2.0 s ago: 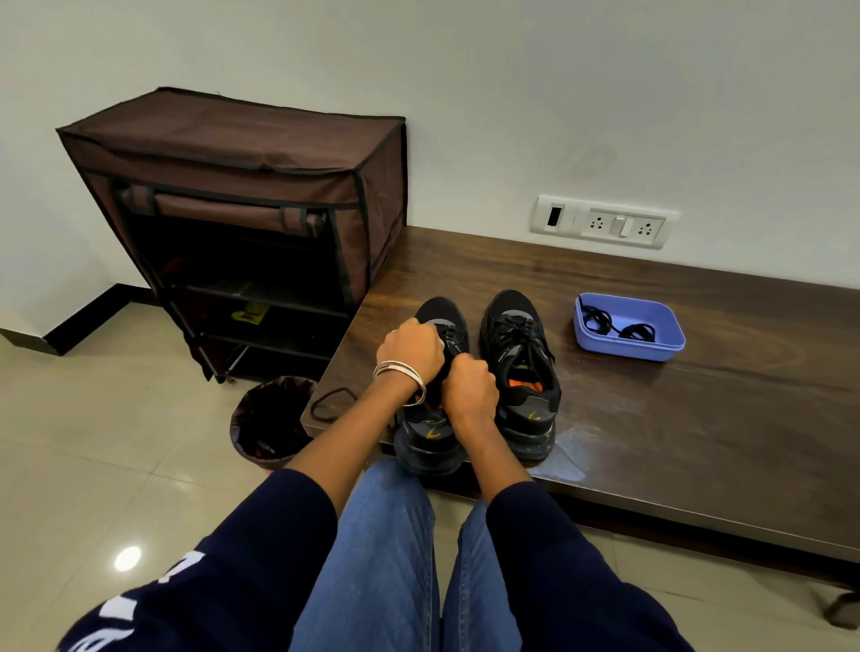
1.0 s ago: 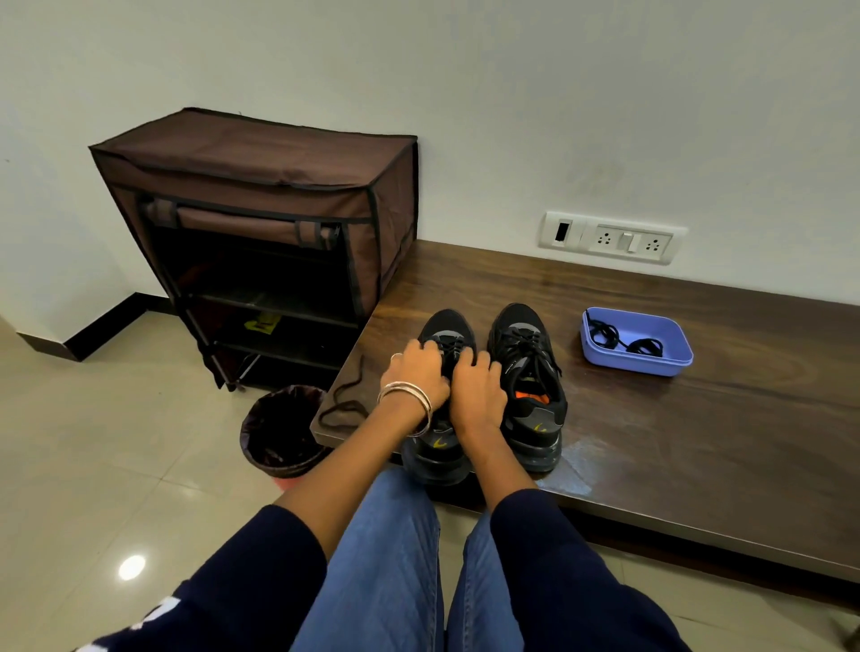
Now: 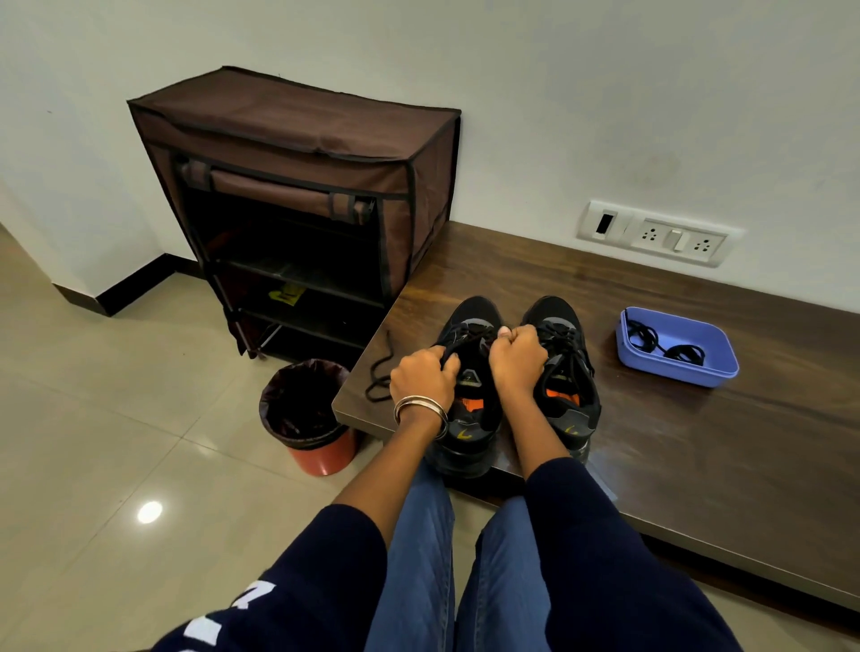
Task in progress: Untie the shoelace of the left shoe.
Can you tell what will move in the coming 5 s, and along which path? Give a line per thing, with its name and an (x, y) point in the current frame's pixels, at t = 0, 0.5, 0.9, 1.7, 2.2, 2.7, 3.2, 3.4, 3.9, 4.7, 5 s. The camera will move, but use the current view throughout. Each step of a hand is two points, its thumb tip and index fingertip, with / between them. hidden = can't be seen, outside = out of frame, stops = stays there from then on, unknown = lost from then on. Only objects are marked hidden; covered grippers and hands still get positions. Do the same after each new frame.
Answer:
left hand: (455, 353)/(447, 359) (455, 354)/(447, 357) (456, 354)/(447, 360) (456, 356)/(448, 359) (457, 355)/(448, 359) (453, 355)/(448, 356) (457, 355)/(448, 358) (457, 354)/(446, 359) (457, 355)/(446, 361) (477, 323)/(484, 320) (480, 338)/(478, 332)
right hand: (506, 331)/(509, 336) (491, 335)/(475, 329) (498, 325)/(499, 312) (477, 346)/(476, 333) (527, 309)/(523, 310) (475, 356)/(470, 352) (496, 334)/(485, 331) (515, 345)/(513, 338) (535, 327)/(525, 323) (489, 371)/(500, 356) (490, 363)/(501, 356)

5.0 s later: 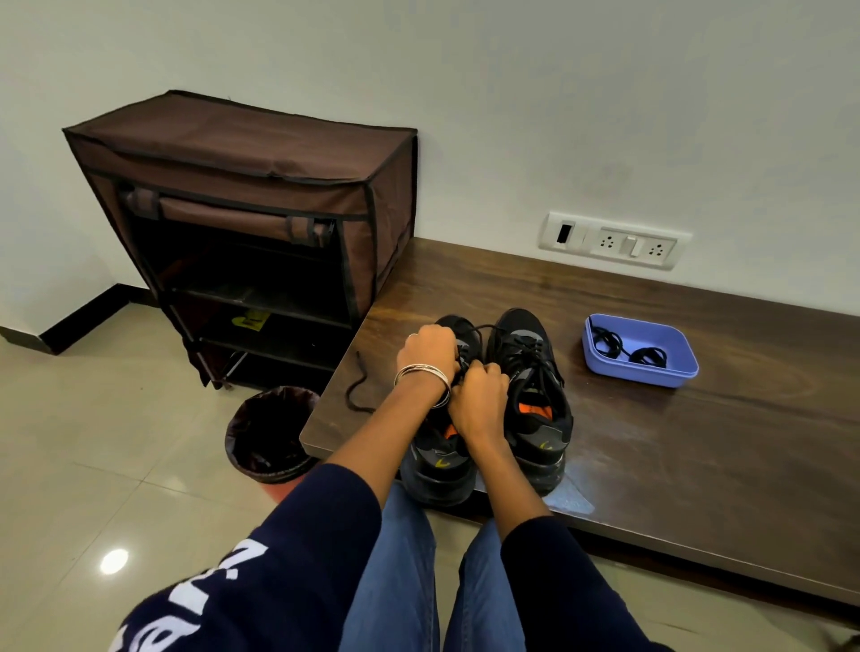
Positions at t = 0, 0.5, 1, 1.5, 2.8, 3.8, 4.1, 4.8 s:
black shoelace: (462, 350) (442, 353) (471, 347) (443, 351) (462, 356) (463, 355) (443, 356) (444, 358)
left hand: (448, 356)/(446, 350) (407, 337)/(407, 347) (453, 348)/(448, 341) (429, 312)/(429, 312) (454, 361)/(452, 353) (457, 362)/(454, 359) (427, 355)/(436, 355) (440, 381)/(430, 362)
right hand: (460, 381)/(470, 373) (466, 391)/(468, 381) (472, 394)/(469, 386) (462, 392)/(471, 383) (468, 390)/(473, 383) (466, 391)/(475, 379) (464, 391)/(474, 378) (460, 378)/(461, 350)

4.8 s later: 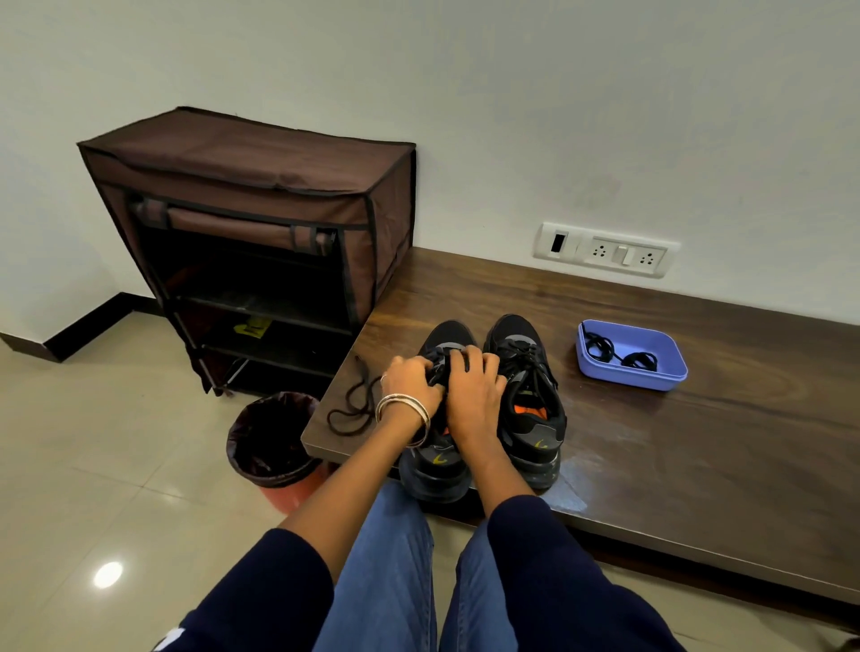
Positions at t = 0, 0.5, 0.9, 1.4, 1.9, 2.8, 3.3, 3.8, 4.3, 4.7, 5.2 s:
black shoelace: (441, 360) (432, 361) (455, 357) (439, 352) (429, 363) (432, 358) (463, 354) (476, 355) (453, 355) (463, 353) (448, 358)
left hand: (437, 383)/(428, 364) (423, 380)/(416, 368) (426, 383)/(417, 370) (427, 383)/(420, 376) (427, 387)/(419, 379) (428, 385)/(419, 377) (428, 383)/(423, 372) (428, 385)/(432, 359) (430, 359)/(446, 347) (454, 356)/(451, 351) (430, 344)/(423, 347)
right hand: (456, 380)/(457, 353) (444, 362)/(447, 353) (494, 354)/(502, 348) (462, 333)/(458, 343) (448, 367)/(443, 366) (450, 369)/(449, 366) (491, 350)/(484, 340) (502, 342)/(502, 337) (466, 379)/(474, 362) (473, 386)/(477, 370) (468, 386)/(478, 369)

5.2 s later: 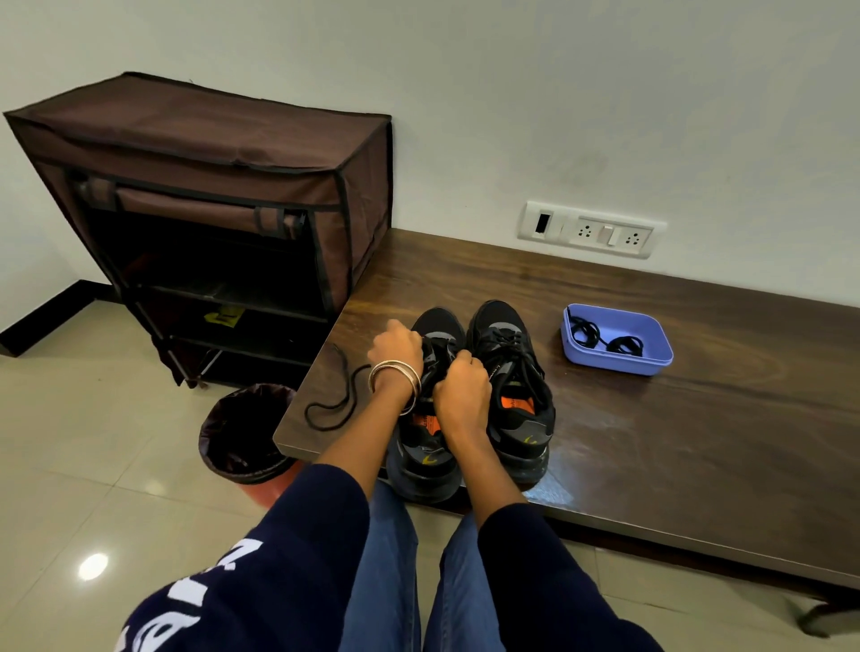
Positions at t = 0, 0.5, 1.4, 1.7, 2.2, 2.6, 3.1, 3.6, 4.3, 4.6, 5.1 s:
black shoelace: (429, 348) (444, 347) (446, 346) (445, 347) (434, 342) (449, 342) (447, 347) (423, 330) (446, 342) (432, 327) (448, 344)
left hand: (409, 334)/(402, 337) (440, 348)/(429, 340) (441, 346)/(439, 345) (431, 339)/(436, 350) (425, 314)/(429, 340) (450, 351)/(435, 354) (455, 355)/(440, 359) (408, 316)/(414, 316) (442, 350)/(441, 356) (414, 319)/(421, 323) (444, 349)/(445, 347)

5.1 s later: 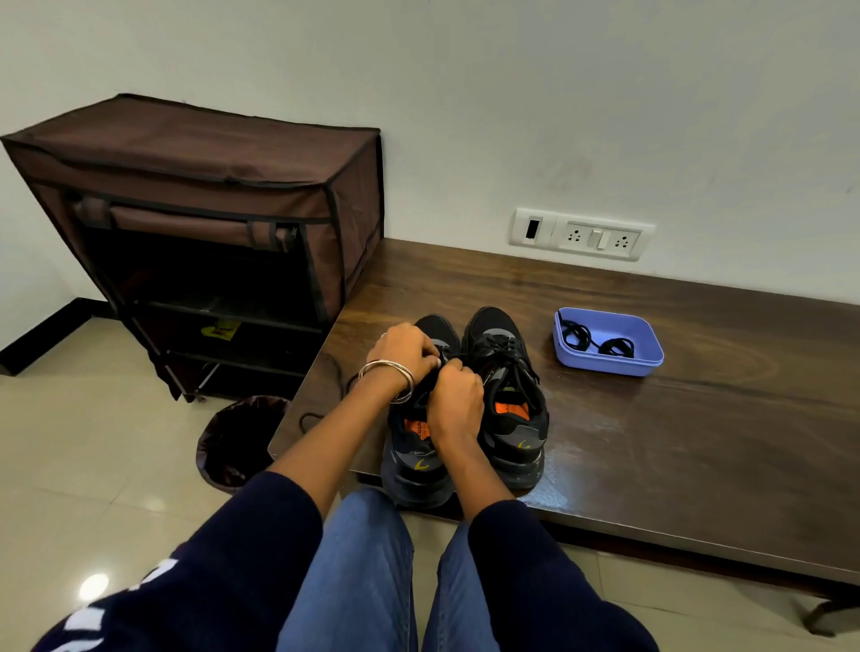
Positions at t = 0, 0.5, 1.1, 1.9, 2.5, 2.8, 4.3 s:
black shoelace: (439, 351) (432, 344) (408, 355) (425, 355) (405, 360) (408, 353) (416, 351)
left hand: (436, 356)/(437, 354) (421, 348)/(429, 349) (387, 349)/(394, 347) (425, 389)/(423, 374) (400, 383)/(395, 367) (401, 385)/(393, 364) (408, 385)/(397, 357)
right hand: (452, 378)/(454, 369) (453, 379)/(454, 372) (450, 380)/(454, 371) (444, 374)/(455, 341) (425, 363)/(425, 348) (426, 352)/(426, 355) (443, 340)/(436, 344)

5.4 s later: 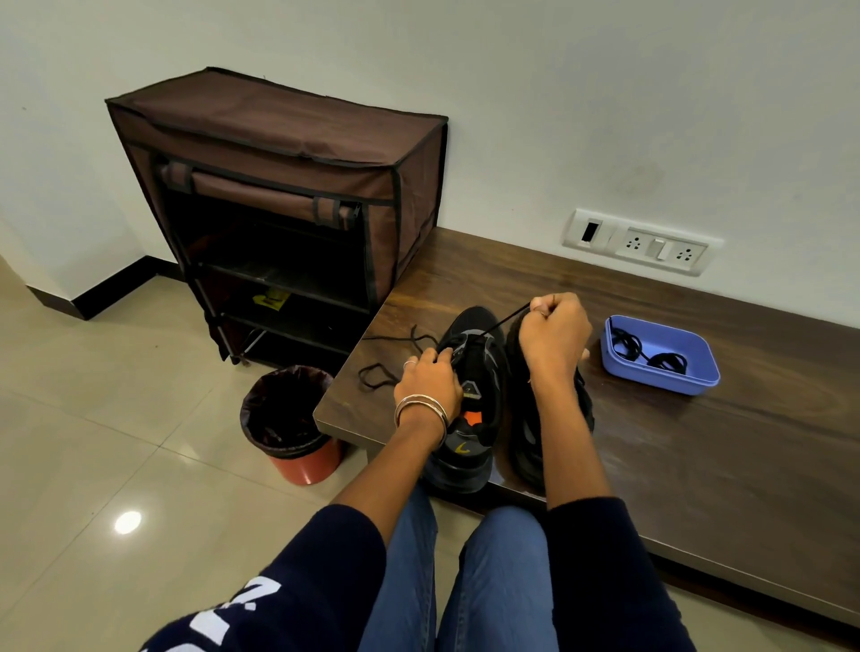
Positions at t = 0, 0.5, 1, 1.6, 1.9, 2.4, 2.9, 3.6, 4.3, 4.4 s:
black shoelace: (489, 328) (457, 343) (467, 338) (489, 326) (498, 338) (496, 333) (470, 339) (474, 327) (472, 329) (476, 317)
left hand: (452, 368)/(444, 344) (450, 370)/(444, 344) (450, 368)/(445, 344) (450, 367)/(444, 344) (452, 367)/(451, 338) (453, 373)/(457, 336) stops
right hand: (545, 309)/(539, 307) (474, 351)/(472, 347) (526, 311)/(557, 287) (511, 324)/(503, 322) (536, 333)/(525, 329) (518, 333)/(516, 336) (486, 344)/(484, 353) (486, 314)/(487, 303) (476, 319)/(481, 327) (475, 290)/(480, 299)

